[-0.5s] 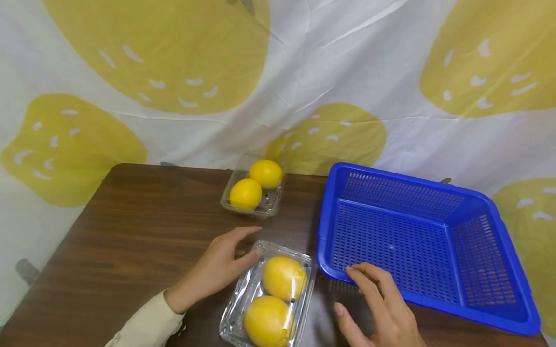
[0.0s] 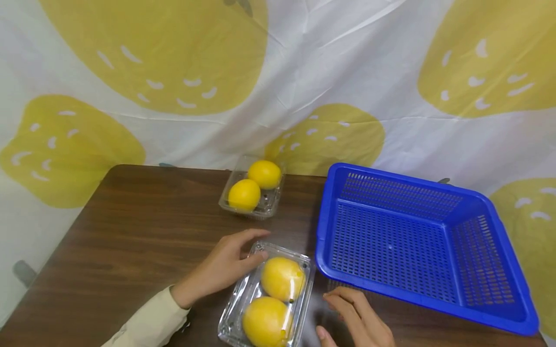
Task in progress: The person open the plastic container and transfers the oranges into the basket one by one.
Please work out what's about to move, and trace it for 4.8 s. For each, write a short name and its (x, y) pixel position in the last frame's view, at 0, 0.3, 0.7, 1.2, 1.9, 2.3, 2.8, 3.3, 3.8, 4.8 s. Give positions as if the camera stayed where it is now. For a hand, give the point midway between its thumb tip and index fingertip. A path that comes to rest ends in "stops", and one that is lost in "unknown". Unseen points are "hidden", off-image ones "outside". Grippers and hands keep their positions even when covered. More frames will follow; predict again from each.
clear plastic clamshell container: (267, 298) (267, 298) (267, 297) (265, 295) (265, 291) (264, 290) (261, 289) (259, 288) (256, 290) (251, 288)
yellow-orange citrus fruit: (282, 279) (282, 279) (282, 279) (275, 270) (259, 267) (255, 268) (252, 268) (248, 268) (242, 272) (234, 275)
left hand: (273, 239) (275, 240) (278, 242) (265, 241) (243, 247) (238, 251) (234, 256) (230, 262) (223, 274) (227, 270)
right hand: (320, 304) (299, 319) (301, 315) (303, 312) (304, 301) (305, 297) (306, 292) (310, 283) (312, 277) (300, 286)

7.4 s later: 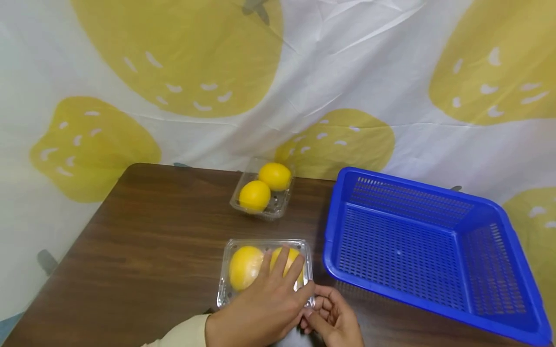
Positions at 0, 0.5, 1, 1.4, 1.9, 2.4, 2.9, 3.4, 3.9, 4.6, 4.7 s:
left hand: (306, 289) (309, 287) (312, 283) (311, 281) (309, 284) (299, 280) (289, 282) (275, 286) (263, 284) (254, 285) (254, 284)

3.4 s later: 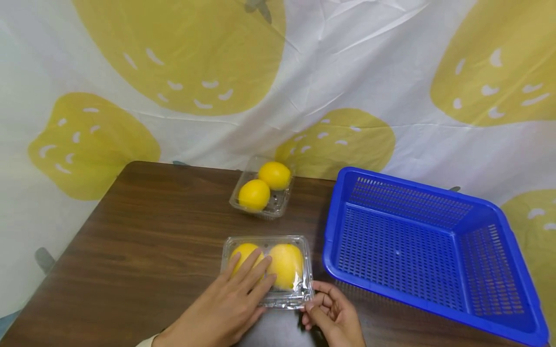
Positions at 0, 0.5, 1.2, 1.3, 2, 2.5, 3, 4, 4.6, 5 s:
left hand: (274, 285) (263, 284) (254, 284) (253, 284) (245, 280) stops
right hand: (309, 288) (309, 287) (309, 287) (309, 287) (312, 282) (303, 291) (283, 299) (255, 299) (250, 296) (251, 297)

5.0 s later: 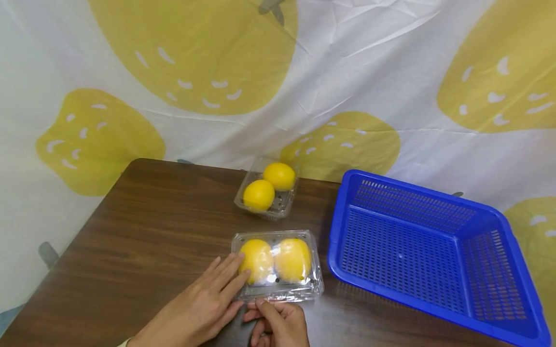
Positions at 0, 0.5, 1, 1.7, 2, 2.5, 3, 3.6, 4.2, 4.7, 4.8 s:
clear plastic clamshell container: (276, 268) (278, 269) (279, 271) (279, 270) (277, 270) (277, 268) (276, 261) (276, 255) stops
left hand: (251, 279) (253, 279) (252, 282) (252, 272) (243, 259) (240, 239) (242, 231) (246, 224) (243, 234) (244, 249) (244, 251)

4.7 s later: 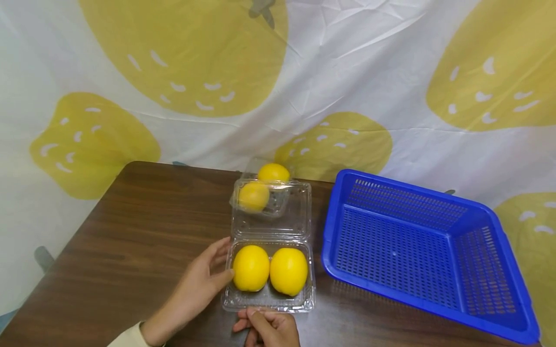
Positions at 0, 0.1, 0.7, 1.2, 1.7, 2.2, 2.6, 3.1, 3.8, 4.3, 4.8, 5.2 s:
left hand: (239, 249) (239, 251) (238, 262) (239, 267) stops
right hand: (246, 304) (246, 303) (247, 303) (248, 304) (249, 311) (262, 292) (266, 285) (263, 280) (261, 266) (256, 266) stops

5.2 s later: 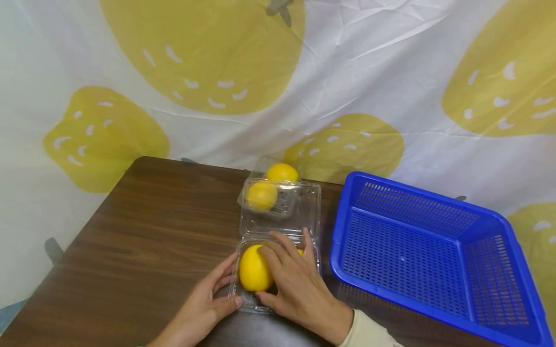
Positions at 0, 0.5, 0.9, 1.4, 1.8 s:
yellow-orange citrus fruit: (257, 268) (257, 267) (265, 268) (296, 253) (312, 244)
right hand: (262, 267) (263, 266) (270, 267) (301, 253) (317, 246)

